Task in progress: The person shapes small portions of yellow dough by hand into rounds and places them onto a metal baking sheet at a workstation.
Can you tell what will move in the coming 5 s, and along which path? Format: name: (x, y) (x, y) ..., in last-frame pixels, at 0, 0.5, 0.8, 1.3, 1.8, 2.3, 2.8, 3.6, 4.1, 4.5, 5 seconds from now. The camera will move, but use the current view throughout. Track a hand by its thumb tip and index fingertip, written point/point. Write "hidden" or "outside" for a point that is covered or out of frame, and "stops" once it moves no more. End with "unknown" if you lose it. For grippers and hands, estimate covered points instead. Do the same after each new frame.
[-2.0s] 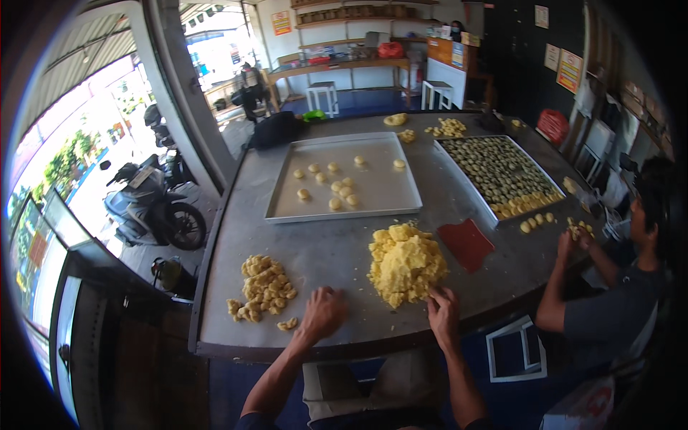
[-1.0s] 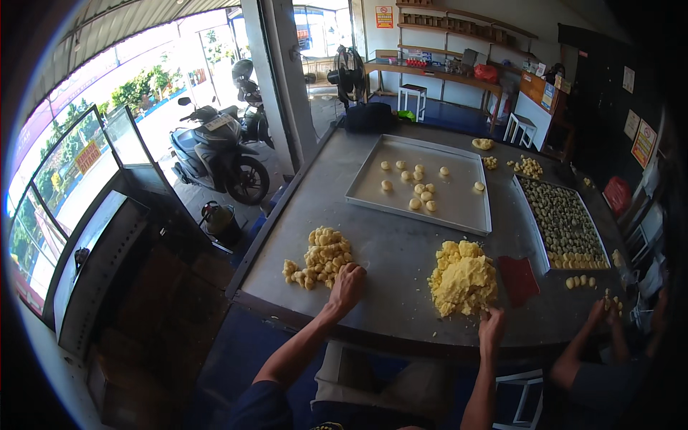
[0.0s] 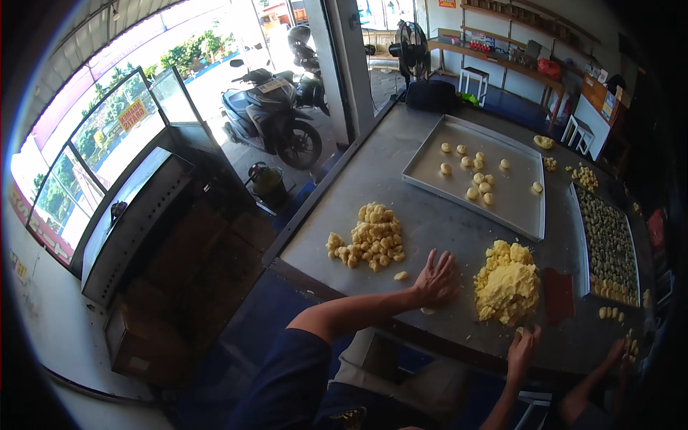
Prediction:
yellow dough round: (418, 284) (428, 300) (427, 306) (420, 295) (446, 307) (449, 310) (453, 319) (446, 303) (444, 310) (443, 314) (413, 281)
left hand: (458, 287)/(457, 271) (430, 303)/(431, 290) (430, 300)/(427, 296) (421, 285)/(419, 287) (451, 306)/(452, 305) (452, 320)/(456, 307) (461, 326)/(458, 315) (448, 300)/(454, 288) (447, 301)/(448, 294) (442, 295)/(442, 290) (413, 268)/(415, 266)
right hand: (520, 338)/(526, 326) (509, 349)/(514, 335) (506, 341)/(505, 333) (444, 319)/(440, 307) (462, 317)/(465, 303) (449, 321)/(456, 306) (485, 323)/(508, 305) (459, 315)/(463, 308) (454, 316)/(457, 311) (460, 314)/(463, 307) (446, 324)/(459, 303)

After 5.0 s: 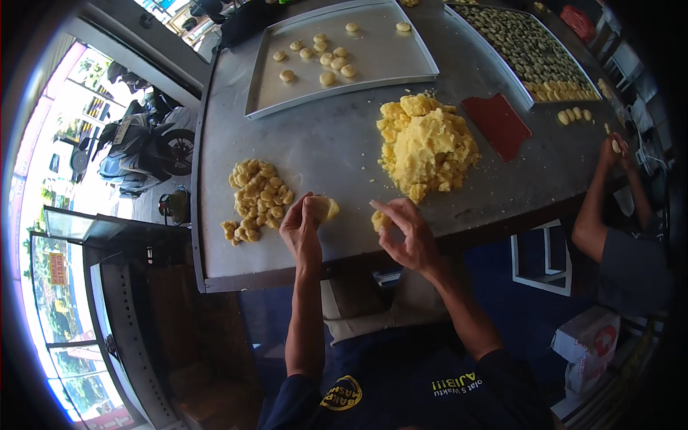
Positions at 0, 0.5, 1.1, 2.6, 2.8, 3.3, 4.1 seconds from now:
yellow dough round: (321, 209) (305, 218) (331, 218) (321, 216) (316, 213) (318, 209) (330, 218)
left hand: (307, 200)/(312, 193) (295, 218)/(292, 204) (330, 215)/(328, 205) (317, 215)/(319, 213) (315, 215)/(317, 213) (317, 189)/(314, 179) (330, 183)/(325, 176)
right hand: (382, 230)/(379, 202) (377, 232)/(375, 209) (381, 228)/(380, 212) (368, 225)/(368, 211) (367, 222)/(368, 208) (364, 221)/(365, 203) (375, 221)/(372, 217)

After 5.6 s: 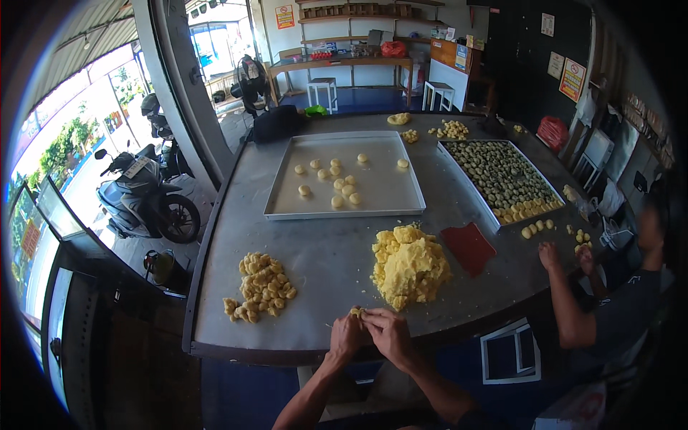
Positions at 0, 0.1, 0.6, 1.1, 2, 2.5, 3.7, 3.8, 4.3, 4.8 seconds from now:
yellow dough round: (357, 314) (356, 314) (363, 319) (355, 315) hidden hidden (383, 170) stops
left hand: (366, 321)/(361, 318) (369, 320)/(364, 315) (377, 323)/(371, 316) (368, 307)/(369, 314) (345, 312)/(339, 307) (347, 311)/(346, 300) (316, 287)/(318, 284) (324, 304)/(324, 298) (331, 303)/(330, 295) (346, 287)/(337, 282)
right hand: (365, 323)/(361, 312) (363, 323)/(359, 314) (371, 319)/(372, 303) (424, 297)/(431, 282) (427, 299)/(429, 286) (423, 301)/(435, 277) (433, 299)/(434, 287) (432, 301)/(433, 289) (441, 301)/(441, 291) (442, 305)/(438, 291)

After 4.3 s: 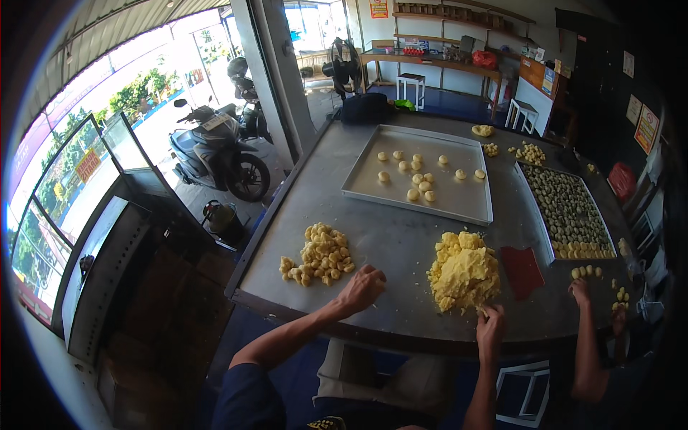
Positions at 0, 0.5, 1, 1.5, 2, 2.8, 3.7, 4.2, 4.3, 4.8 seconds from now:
yellow dough round: hidden hidden hidden (407, 291) (437, 296) (445, 302) (418, 298) (406, 295) (403, 295) (409, 138)
left hand: (383, 288)/(383, 280) (401, 277)/(394, 270) (394, 278)/(392, 268) (380, 294)/(379, 287) (423, 304)/(424, 304) (423, 326)/(426, 317) (394, 299)/(395, 296) (396, 269)/(393, 265) (398, 269)/(394, 263) (361, 260)/(374, 242)
right hand: (481, 315)/(484, 306) (481, 320)/(482, 305) (482, 336)/(486, 313) (479, 333)/(474, 320) (433, 318)/(437, 298) (422, 320)/(431, 296) (471, 323)/(477, 304) (473, 320)/(479, 304) stops

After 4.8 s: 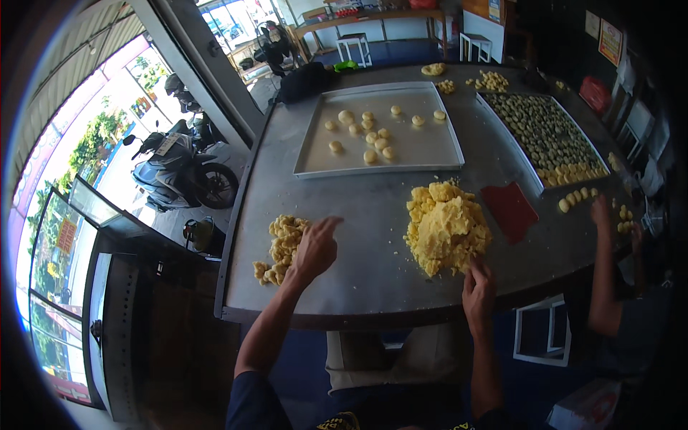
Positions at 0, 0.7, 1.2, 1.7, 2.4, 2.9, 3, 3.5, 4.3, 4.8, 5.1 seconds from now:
yellow dough round: hidden (340, 268) hidden hidden (365, 274) (335, 272) (337, 272) (355, 272) (398, 274) (420, 281) (398, 275)
left hand: (333, 241)/(342, 219) (342, 274)/(344, 264) (371, 283)/(369, 273) (384, 246)/(375, 236) (363, 278)/(360, 272) (332, 271)/(331, 264) (333, 270)/(333, 267) (348, 266)/(354, 267) (405, 285)/(403, 271) (418, 286)/(411, 281) (399, 265)/(403, 276)
right hand: (466, 273)/(473, 256) (483, 280)/(484, 261) (485, 269)/(481, 253) (485, 272)/(485, 258) (482, 294)/(476, 279) (410, 275)/(401, 263) (396, 258)/(391, 251) (404, 278)/(398, 259) (395, 286)/(393, 277) (420, 282)/(427, 260) (465, 259)/(487, 217)

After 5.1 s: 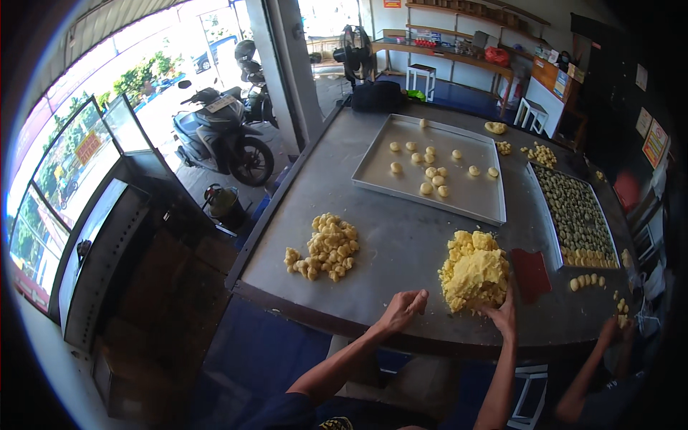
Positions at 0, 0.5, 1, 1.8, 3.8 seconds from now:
pile of small dough pieces: (326, 247) (326, 247) (326, 247) (326, 247) (356, 253)
yellow dough round: (414, 304) (413, 297) (399, 292) (415, 266) (487, 156)
left hand: (427, 294)/(424, 306) (409, 291)/(416, 294) (399, 296)/(400, 289) (410, 282)/(422, 262) (324, 258)/(300, 245)
right hand: (480, 307)/(509, 274) (486, 310)/(497, 294) (485, 312)/(502, 292) (481, 316)/(499, 297) (489, 315)/(497, 302)

